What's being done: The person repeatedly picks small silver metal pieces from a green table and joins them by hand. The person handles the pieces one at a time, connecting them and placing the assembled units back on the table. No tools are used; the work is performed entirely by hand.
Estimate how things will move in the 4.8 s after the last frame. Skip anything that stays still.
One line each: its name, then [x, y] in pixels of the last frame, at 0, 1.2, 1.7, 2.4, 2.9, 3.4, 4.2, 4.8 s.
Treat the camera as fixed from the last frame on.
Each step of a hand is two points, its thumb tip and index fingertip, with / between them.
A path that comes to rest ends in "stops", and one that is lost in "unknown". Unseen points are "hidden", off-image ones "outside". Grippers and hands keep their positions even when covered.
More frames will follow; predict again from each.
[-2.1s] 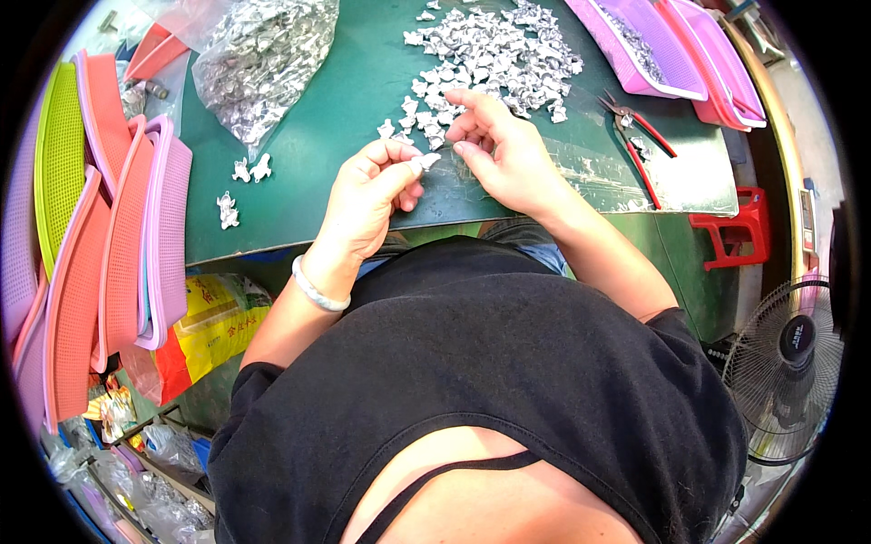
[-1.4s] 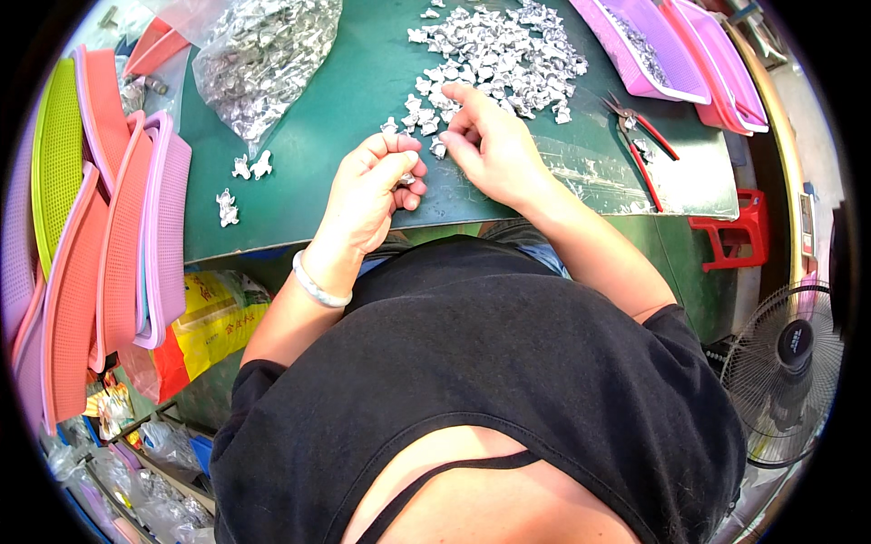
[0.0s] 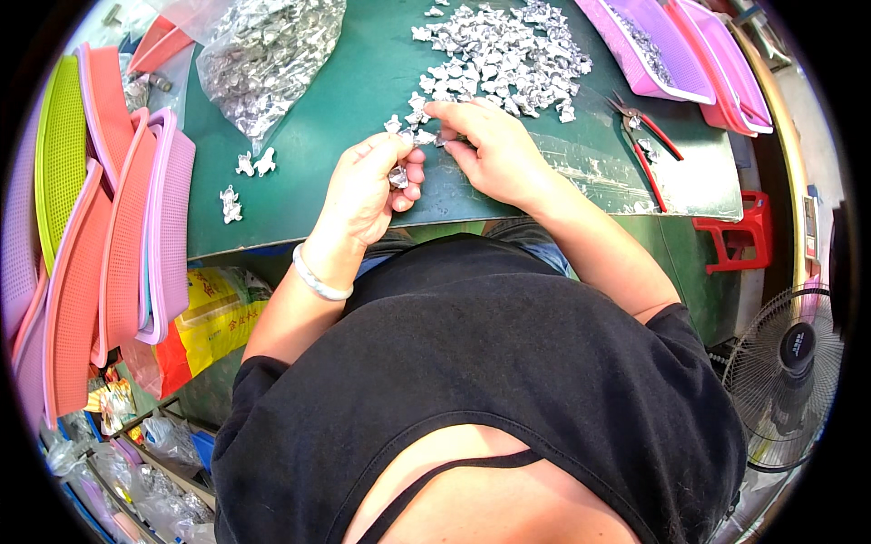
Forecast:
small silver metal piece: [444, 136] [434, 144] [428, 143] [436, 148] [429, 152] hidden hidden hidden
left hand: [406, 141]/[415, 155] [415, 142]/[426, 147] [416, 145]/[428, 160] [425, 148]/[434, 156] [413, 142]/[431, 151] [392, 137]/[408, 153] [410, 137]/[422, 152] [411, 139]/[420, 150]
right hand: [453, 143]/[430, 107] [452, 147]/[429, 116] [457, 137]/[442, 96] [455, 141]/[444, 97] [450, 152]/[438, 101] [445, 115]/[420, 83] [465, 127]/[443, 87] [467, 135]/[448, 95]

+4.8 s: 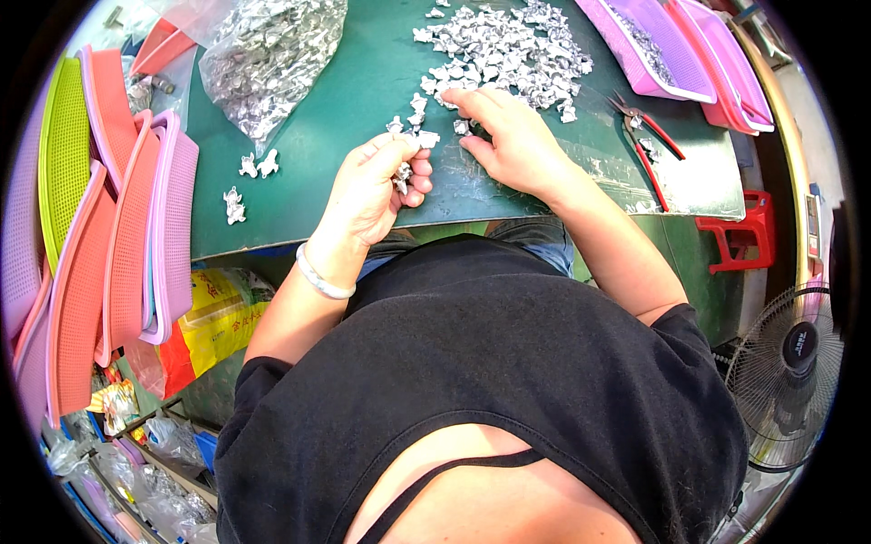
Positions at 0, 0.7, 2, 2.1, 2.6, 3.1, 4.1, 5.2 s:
handful of silver metal pieces: [401, 177] [419, 179] [422, 180] [421, 180] [413, 171] [411, 174] [419, 178] [394, 111]
small silver metal piece: [461, 126] [441, 147] [440, 147] [438, 146] [426, 155] hidden hidden hidden
small silver metal piece: hidden hidden hidden hidden hidden [475, 94] [450, 142] hidden
left hand: [413, 141]/[422, 151] [428, 140]/[437, 155] [423, 144]/[437, 152] [420, 143]/[436, 150] [417, 143]/[432, 141] [419, 150]/[435, 135] [436, 142]/[444, 141] [395, 68]/[401, 71]
right hand: [469, 135]/[450, 96] [457, 149]/[433, 91] [459, 147]/[448, 91] [458, 148]/[449, 90] [476, 113]/[470, 64] [458, 96]/[445, 58] [470, 141]/[467, 82] [489, 135]/[483, 100]

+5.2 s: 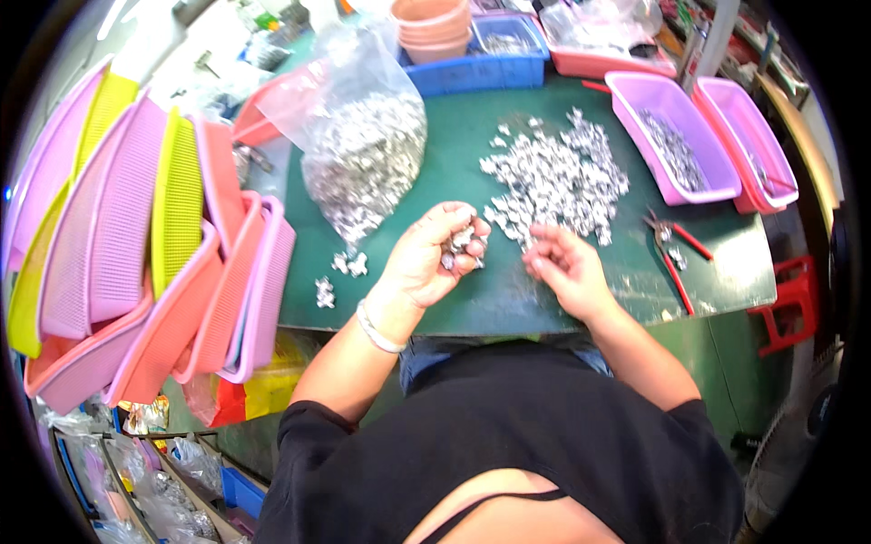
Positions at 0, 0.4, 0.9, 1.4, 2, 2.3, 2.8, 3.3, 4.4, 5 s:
handful of silver metal pieces: [460, 245] [298, 24] hidden hidden hidden hidden hidden hidden hidden hidden
left hand: [461, 209]/[466, 211] [312, 0]/[316, 3] [427, 200]/[425, 178] [454, 264]/[459, 250] [460, 256]/[469, 255] [463, 260]/[471, 257] [479, 263]/[480, 261] [446, 260]/[445, 242] [455, 285]/[456, 279] [462, 275]/[468, 278]
right hand: [536, 262]/[532, 230] [529, 272]/[521, 247] [526, 273]/[519, 246] [494, 246]/[470, 225] [484, 251]/[473, 209] [486, 255]/[478, 208] [498, 256]/[492, 204] [688, 143]/[694, 114] [486, 270]/[460, 253] [482, 270]/[464, 234]

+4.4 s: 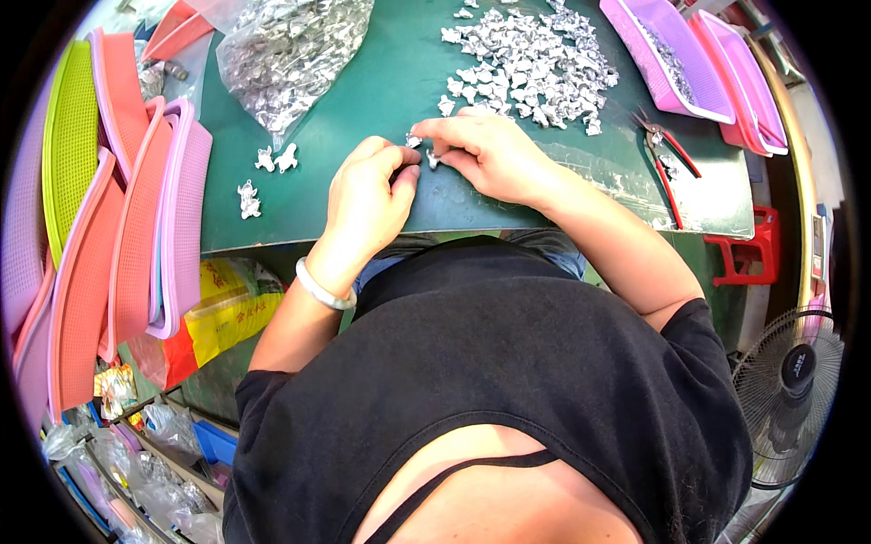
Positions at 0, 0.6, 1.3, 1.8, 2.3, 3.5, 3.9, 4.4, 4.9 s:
small silver metal piece: [431, 158] [432, 149] [413, 139] [403, 141] [369, 167] hidden hidden hidden hidden
small silver metal piece: hidden hidden hidden hidden hidden [444, 106] [444, 106] [438, 138] [435, 133]
left hand: [412, 170]/[413, 164] [424, 156]/[430, 161] [392, 143]/[407, 158] [382, 145]/[395, 153] [368, 144]/[372, 147] [394, 133]/[398, 135] [405, 133]/[413, 129] [404, 135]/[415, 131] [402, 136]/[415, 138]
right hand: [451, 153]/[419, 131] [451, 149]/[430, 102] [437, 141]/[415, 101] [435, 144]/[406, 107] [425, 149]/[405, 102] [472, 109]/[450, 71] [459, 123]/[440, 89] [454, 128]/[436, 90] [445, 137]/[424, 95]

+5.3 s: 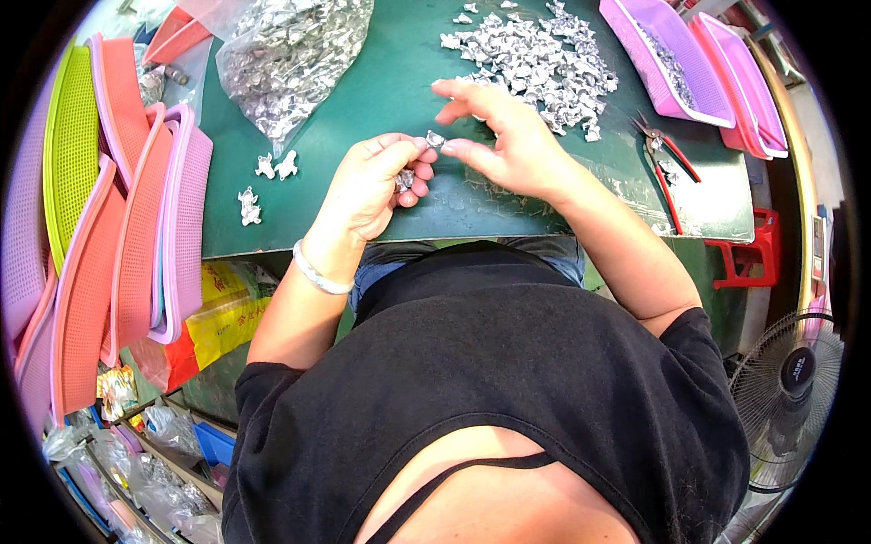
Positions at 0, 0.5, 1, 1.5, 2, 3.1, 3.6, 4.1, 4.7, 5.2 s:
handful of silver metal pieces: [404, 180] [410, 176] [421, 168] [431, 170] [436, 169] [441, 163] [438, 163] [442, 158] [448, 170] [442, 167]
small silver metal piece: hidden [478, 122] [473, 126] [457, 135] [447, 141] hidden hidden hidden hidden hidden
small silver metal piece: hidden hidden hidden hidden [510, 135] [469, 126] [462, 131] hidden hidden hidden
small silver metal piece: hidden hidden hidden hidden hidden hidden [514, 141] [501, 139] [477, 132] [466, 135]
left hand: [420, 140]/[429, 156] [421, 136]/[431, 156] [424, 137]/[428, 145] [444, 132]/[450, 150] [435, 133]/[436, 151] [453, 127]/[461, 142] [444, 128]/[449, 146] [440, 126]/[446, 137] [462, 134]/[469, 147] [448, 132]/[455, 148]
right hand: [457, 142]/[440, 89] [499, 138]/[482, 104] [482, 133]/[467, 94] [497, 131]/[482, 87] [513, 143]/[492, 106] [492, 135]/[480, 83] [514, 145]/[490, 111] [511, 141]/[494, 92] [514, 145]/[505, 91] [497, 166]/[479, 132]

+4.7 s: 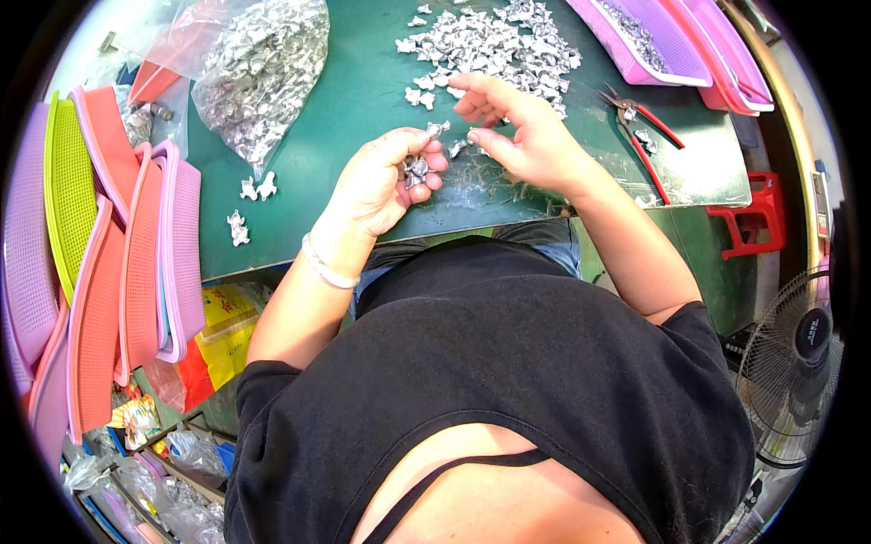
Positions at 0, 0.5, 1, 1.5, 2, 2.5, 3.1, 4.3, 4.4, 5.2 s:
handful of silver metal pieces: [414, 170] [406, 168] [410, 172] [412, 175] hidden hidden hidden [421, 177] [418, 178] [399, 159]
small silver metal piece: [457, 147] [456, 157] [458, 157] [458, 151] [454, 156] [454, 155] [454, 156] [443, 139] [440, 138] hidden
left hand: [422, 133]/[431, 145] [408, 134]/[416, 149] [419, 140]/[422, 146] [421, 139]/[428, 144] [420, 140]/[429, 144] [418, 141]/[423, 138] [413, 142]/[415, 137] [425, 143]/[436, 151] [423, 141]/[435, 152] [392, 137]/[404, 132]
right hand: [475, 137]/[455, 85] [464, 160]/[441, 129] [466, 161]/[440, 128] [466, 157]/[444, 122] [466, 156]/[442, 120] [466, 159]/[440, 121] [465, 162]/[440, 120] [468, 145]/[449, 87] [469, 145]/[449, 88] [482, 144]/[460, 99]

